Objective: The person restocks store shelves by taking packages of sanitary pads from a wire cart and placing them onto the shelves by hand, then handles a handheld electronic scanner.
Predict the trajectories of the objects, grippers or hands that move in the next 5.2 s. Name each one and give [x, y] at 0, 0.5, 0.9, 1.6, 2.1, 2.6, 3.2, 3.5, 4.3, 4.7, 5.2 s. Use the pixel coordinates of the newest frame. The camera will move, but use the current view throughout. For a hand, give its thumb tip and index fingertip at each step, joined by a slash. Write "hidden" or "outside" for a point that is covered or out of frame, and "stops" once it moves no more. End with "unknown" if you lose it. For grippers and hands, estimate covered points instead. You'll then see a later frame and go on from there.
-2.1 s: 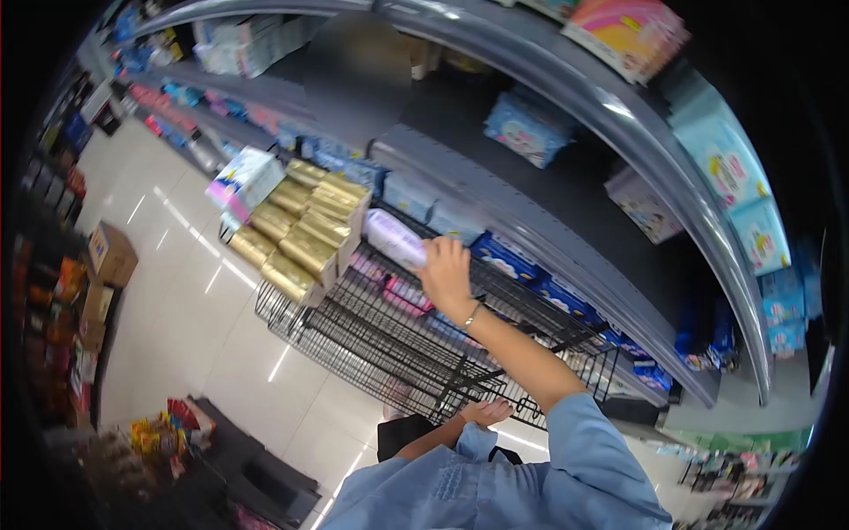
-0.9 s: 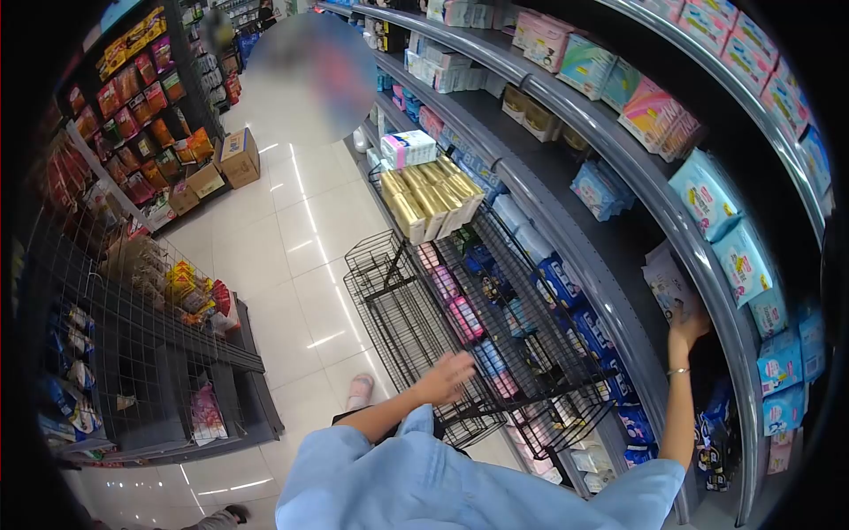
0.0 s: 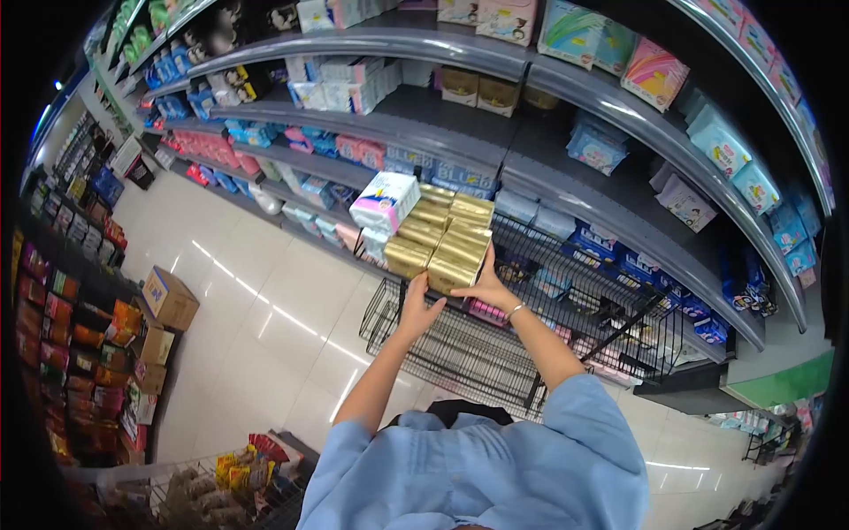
stack of gold pad packs: [460, 252] [464, 247] [489, 257] [503, 249] [542, 146] [537, 138] [535, 120] stops
gold pad pack: [472, 208] [472, 208] [472, 208] [472, 208] [472, 208] [472, 208] [472, 208] [466, 209] [538, 136] [532, 130] [532, 130]
white and pink cotton pad pack: [385, 201] [385, 201] [385, 201] [385, 201] [385, 201] [385, 201] [385, 201] [386, 200] [391, 201] [391, 170] [418, 93]
left hand: [443, 301]/[427, 269] [460, 302]/[441, 258] [480, 295]/[468, 235] [476, 217]/[479, 206] [528, 97]/[541, 105] [527, 97]/[536, 109] [498, 102]/[497, 99] [385, 232]/[393, 214] [391, 219]/[353, 189] [383, 194]/[339, 155] [367, 256]/[354, 208]
right hand: [453, 291]/[491, 238] [470, 289]/[498, 239] [487, 303]/[508, 256] [491, 317]/[495, 256] [547, 146]/[548, 130] [545, 141]/[548, 134] [541, 151]/[565, 133] [471, 224]/[476, 199] [546, 139]/[560, 114] [381, 171]/[421, 147] [411, 93]/[414, 65]

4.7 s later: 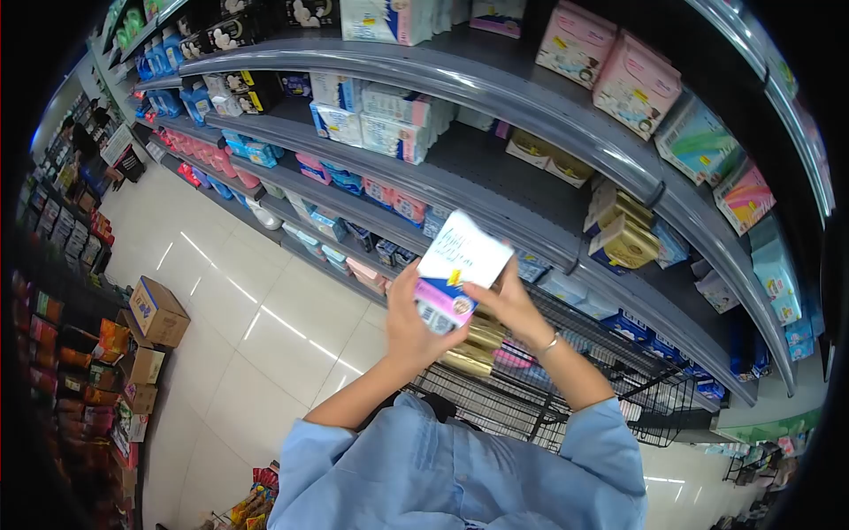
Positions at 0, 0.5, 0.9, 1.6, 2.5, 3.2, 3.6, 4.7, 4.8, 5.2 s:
white and pink cotton pad pack: [462, 266] [479, 142] [471, 124] [471, 124] [471, 124] [471, 124] hidden hidden hidden hidden
white and blue cotton pad packs: [435, 318] [435, 318] [439, 306] [437, 307] [469, 261] [460, 145] stops
stack of gold pad packs: [474, 347] [474, 347] [474, 347] [474, 347] [474, 347] [481, 322] [482, 322] [513, 193] [517, 198] [519, 206]
left hand: [463, 316]/[412, 265] [419, 356]/[402, 294] [423, 338]/[440, 280] [418, 286]/[424, 281] [446, 286]/[427, 232] [448, 317]/[441, 298] [460, 292]/[467, 281] [498, 131]/[512, 144] [492, 141]/[507, 150] [496, 164]/[504, 162]
right hand: [464, 287]/[502, 242] [476, 145]/[481, 106] [475, 187]/[473, 170] [439, 355]/[452, 288] [505, 308]/[494, 240] [514, 209]/[521, 192] [507, 314]/[507, 299] [573, 176]/[560, 167] [588, 202]/[574, 186] [582, 199]/[558, 185]

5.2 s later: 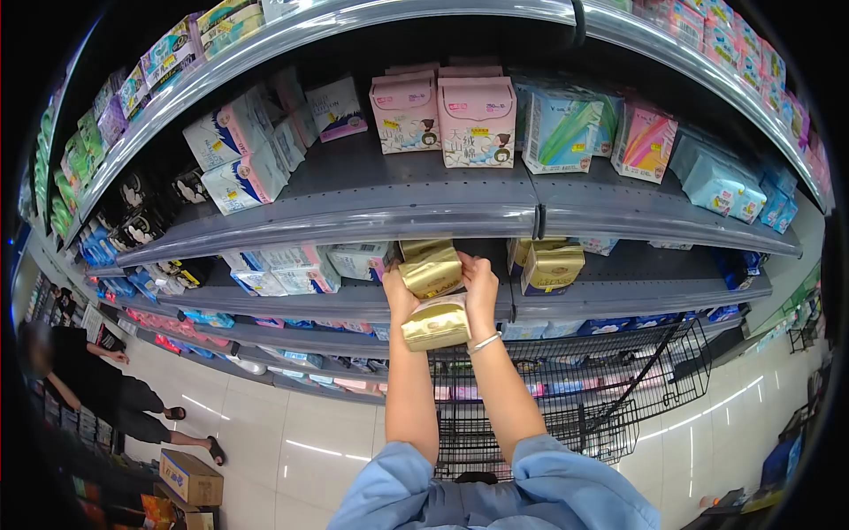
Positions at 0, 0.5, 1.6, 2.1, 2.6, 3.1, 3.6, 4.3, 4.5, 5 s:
gold pad pack: [553, 266] [553, 266] [553, 266] [553, 266] [553, 266] [553, 266] [553, 266] [538, 261] [536, 264] [530, 264]
stack of gold pad packs: [432, 291] [476, 285] [466, 287] [461, 336] [468, 296] [466, 254] stops
left hand: [399, 260]/[407, 253] [438, 240]/[453, 247] [418, 255]/[436, 264] [456, 254]/[444, 270] [409, 222]/[431, 230] [475, 264]/[442, 228] [425, 263]/[400, 253] [451, 282]/[417, 267] [478, 346]/[455, 318] [460, 452]/[458, 439]
right hand: [483, 256]/[457, 254] [531, 243]/[514, 239] [492, 214]/[480, 224] [494, 283]/[473, 308] [502, 262]/[498, 276] [482, 282]/[497, 247] [462, 262]/[507, 235] [524, 280]/[578, 260] [521, 290]/[583, 266] [557, 479]/[559, 469]

